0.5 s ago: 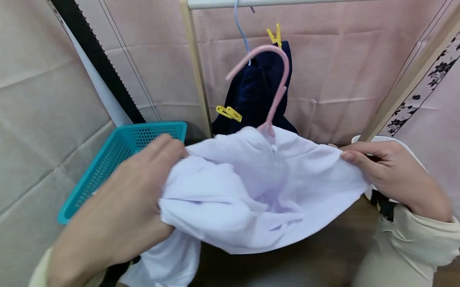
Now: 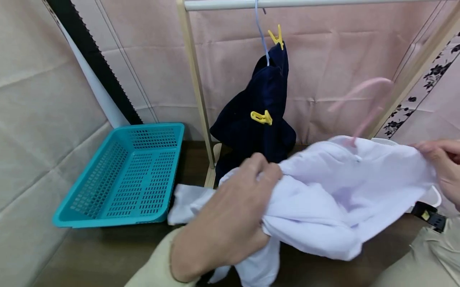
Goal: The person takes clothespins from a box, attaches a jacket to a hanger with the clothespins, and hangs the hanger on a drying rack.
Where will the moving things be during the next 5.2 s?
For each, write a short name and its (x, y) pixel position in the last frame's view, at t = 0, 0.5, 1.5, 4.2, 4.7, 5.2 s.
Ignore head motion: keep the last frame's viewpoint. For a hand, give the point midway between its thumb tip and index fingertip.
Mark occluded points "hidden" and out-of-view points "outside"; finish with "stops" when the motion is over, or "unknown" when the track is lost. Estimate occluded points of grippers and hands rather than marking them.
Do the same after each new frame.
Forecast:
white zip-up jacket: (338, 199) (357, 202) (310, 170) (267, 155) stops
pink plastic hanger: (354, 140) (380, 142) (316, 103) (268, 86) (270, 87) (273, 90)
light blue clothespin: hidden hidden hidden hidden (393, 176) (416, 145)
left hand: (275, 198) (304, 183) (254, 151) (173, 114) stops

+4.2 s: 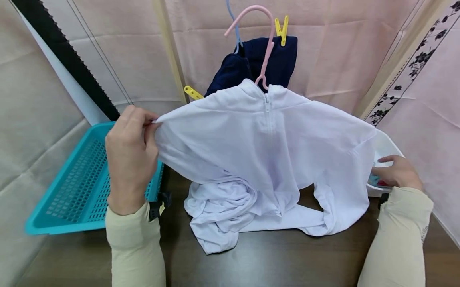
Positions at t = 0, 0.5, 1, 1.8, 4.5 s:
pink plastic hanger: (262, 78) (265, 79) (268, 83) (278, 95) (280, 96)
light blue clothespin: hidden (381, 162) (406, 130) (265, 191) hidden
left hand: (153, 118) (154, 119) (155, 119) (162, 120) (167, 123)

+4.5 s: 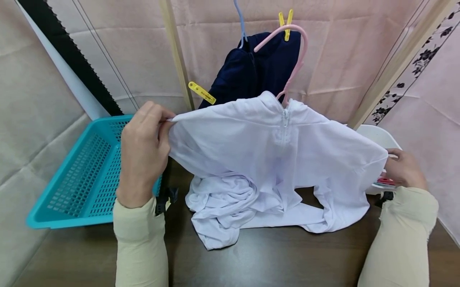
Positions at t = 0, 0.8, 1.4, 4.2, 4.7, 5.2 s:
light blue clothespin: hidden (406, 119) (379, 122) (344, 121) stops

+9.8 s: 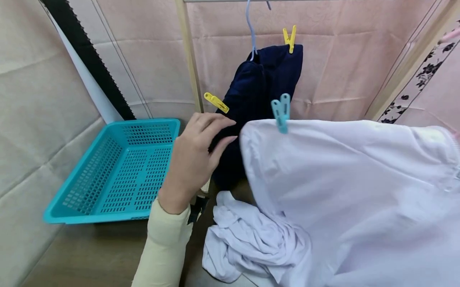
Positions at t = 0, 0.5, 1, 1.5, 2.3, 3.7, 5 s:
white zip-up jacket: hidden hidden (305, 176) (297, 179) (304, 125) (286, 142) (309, 113)
pink plastic hanger: hidden hidden (340, 69) (322, 75) outside (315, 49) (325, 48)
light blue clothespin: hidden hidden (330, 128) (298, 126) (310, 50) (265, 89) (273, 92)
light blue clothespin: hidden hidden (336, 64) (330, 75) (385, 9) (348, 58) (367, 45)
left hand: (231, 131) (247, 141) (302, 188) (263, 181) (254, 119) (231, 135) (241, 136)

